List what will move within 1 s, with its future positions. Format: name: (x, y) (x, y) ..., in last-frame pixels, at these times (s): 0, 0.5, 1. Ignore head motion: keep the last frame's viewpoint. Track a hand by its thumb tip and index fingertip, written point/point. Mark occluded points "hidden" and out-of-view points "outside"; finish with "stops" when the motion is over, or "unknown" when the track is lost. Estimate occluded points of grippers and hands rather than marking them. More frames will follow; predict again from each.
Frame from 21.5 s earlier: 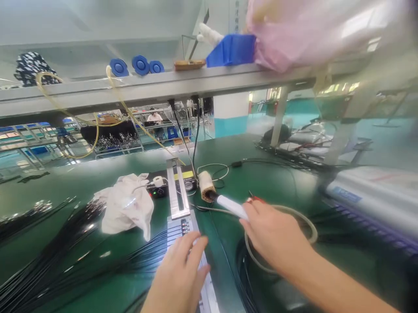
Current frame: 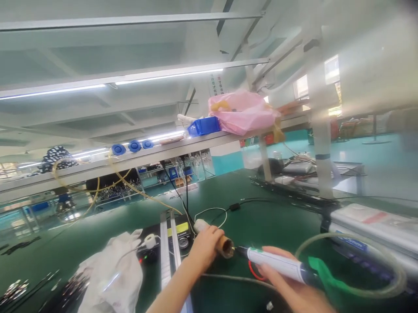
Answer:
white glue dispensing syringe with hose: (278, 263) (251, 243) (239, 237)
cardboard tube holder: (215, 238) (211, 231) (209, 231)
left hand: (226, 246)/(225, 237) (221, 241)/(221, 228) (226, 238)/(224, 230)
right hand: (266, 260)/(264, 250) (242, 242)/(244, 234) (226, 236)/(227, 231)

